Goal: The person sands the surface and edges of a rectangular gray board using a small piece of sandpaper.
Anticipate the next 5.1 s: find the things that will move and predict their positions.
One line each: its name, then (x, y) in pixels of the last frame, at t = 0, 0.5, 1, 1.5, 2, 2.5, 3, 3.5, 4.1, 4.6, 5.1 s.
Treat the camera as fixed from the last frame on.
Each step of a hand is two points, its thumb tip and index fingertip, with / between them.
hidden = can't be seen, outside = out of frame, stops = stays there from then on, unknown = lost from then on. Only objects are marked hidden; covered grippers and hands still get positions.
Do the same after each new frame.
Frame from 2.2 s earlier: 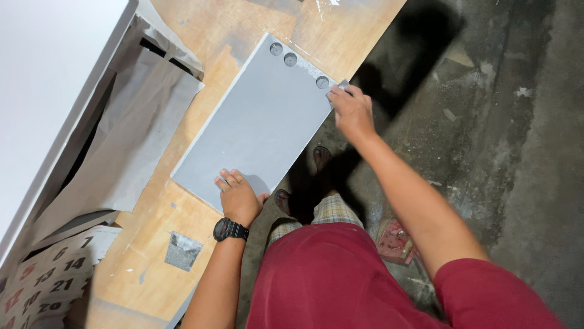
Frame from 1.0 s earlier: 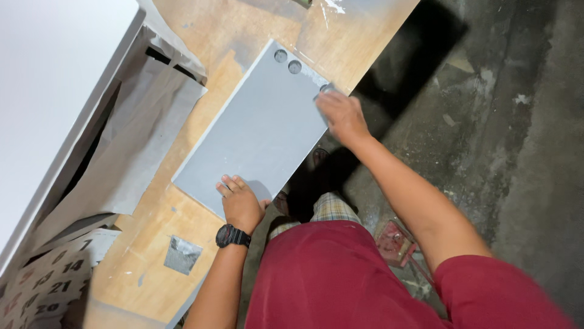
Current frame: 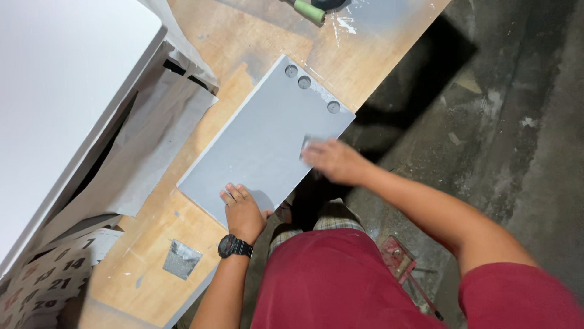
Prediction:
small gray sandpaper piece: (310, 148) (333, 103) (324, 105) (345, 124) (341, 116) (329, 99) (321, 96) (337, 114) (326, 90) (326, 80) (324, 80)
right hand: (317, 164)/(307, 160) (330, 120)/(324, 111) (319, 126)/(313, 112) (340, 144)/(334, 129) (339, 136)/(332, 122) (325, 119)/(318, 105) (319, 115)/(310, 103) (335, 134)/(325, 119) (325, 111)/(317, 97) (323, 100)/(314, 87) (321, 103)/(312, 87)

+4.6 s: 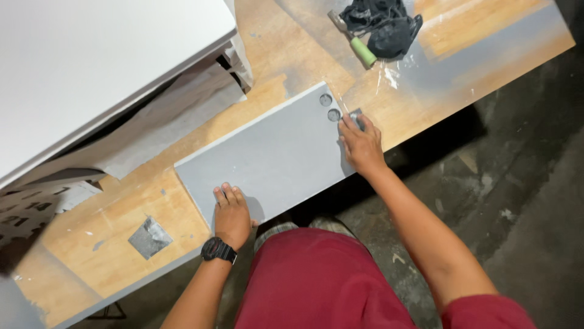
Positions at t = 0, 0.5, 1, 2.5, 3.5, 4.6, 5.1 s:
small gray sandpaper piece: (352, 121) (350, 120) (353, 142) (348, 117) (359, 163) (228, 240) (239, 229)
left hand: (255, 223)/(233, 189) (253, 223)/(232, 190) (254, 224)/(233, 191) (252, 223)/(231, 190) (253, 221)/(232, 187) (182, 254)/(176, 236) (175, 259)/(169, 242)
right hand: (343, 137)/(339, 122) (340, 139)/(337, 122) (340, 160)/(342, 141) (332, 133)/(335, 115) (341, 173)/(348, 157) (238, 249)/(232, 236) (238, 241)/(235, 228)

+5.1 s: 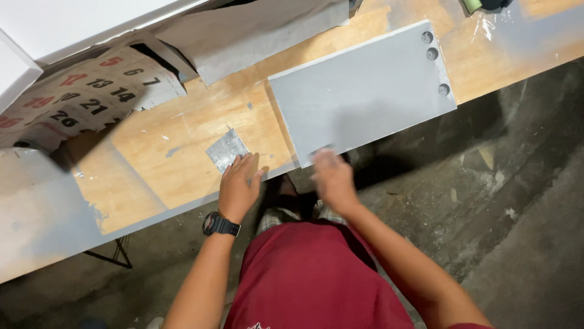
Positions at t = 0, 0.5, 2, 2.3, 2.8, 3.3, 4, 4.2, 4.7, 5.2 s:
small gray sandpaper piece: (323, 155) (311, 154) (300, 138) (377, 88) (326, 95) (286, 115) (315, 55) (268, 119) (277, 118) (281, 109)
left hand: (263, 172)/(254, 156) (256, 182)/(248, 166) (256, 173)/(250, 160) (259, 169)/(251, 156) (268, 165)/(260, 153) (271, 167)/(263, 157) (269, 166)/(260, 157) (269, 170)/(261, 159) (271, 173)/(265, 162) (279, 169)/(273, 156)
right hand: (320, 168)/(318, 155) (321, 163)/(314, 157) (306, 155)/(297, 140) (359, 103)/(362, 88) (330, 110)/(321, 101) (299, 124)/(288, 114) (299, 90)/(287, 80) (282, 124)/(267, 116) (289, 130)/(277, 118) (295, 122)/(282, 108)

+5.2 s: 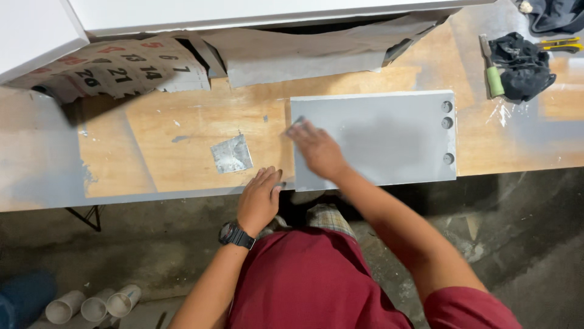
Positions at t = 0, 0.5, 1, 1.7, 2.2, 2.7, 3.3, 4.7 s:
small gray sandpaper piece: (297, 128) (300, 142) (310, 131) (448, 111) (440, 109) (407, 104) (314, 108) (303, 169)
left hand: (279, 185)/(277, 171) (292, 181)/(289, 165) (303, 173)/(299, 158) (308, 172)/(302, 156) (311, 180)/(300, 160) (310, 183)/(302, 163) (290, 201)/(281, 186) (266, 211)/(262, 193)
right hand: (307, 143)/(299, 127) (308, 157)/(299, 144) (318, 147)/(310, 132) (423, 118)/(431, 104) (421, 116)/(426, 101) (390, 117)/(401, 100) (314, 128)/(311, 110) (311, 187)/(304, 169)

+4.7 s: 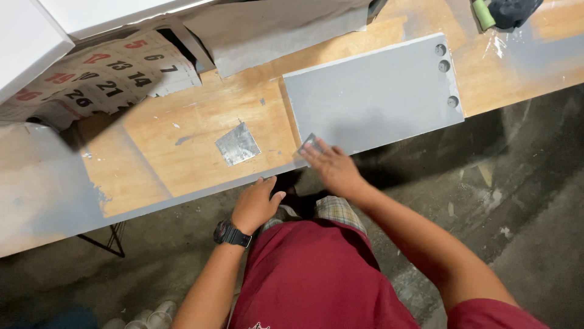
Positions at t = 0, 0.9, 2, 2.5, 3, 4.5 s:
small gray sandpaper piece: (309, 146) (335, 145) (361, 143) (339, 154) (370, 146) (441, 125)
left hand: (283, 193)/(275, 178) (294, 191)/(285, 175) (307, 169)/(302, 147) (306, 168)/(305, 147) (308, 167)/(304, 149) (308, 170)/(302, 151)
right hand: (321, 162)/(310, 146) (338, 163)/(329, 150) (355, 165)/(358, 145) (341, 169)/(341, 153) (369, 163)/(368, 146) (425, 136)/(431, 120)

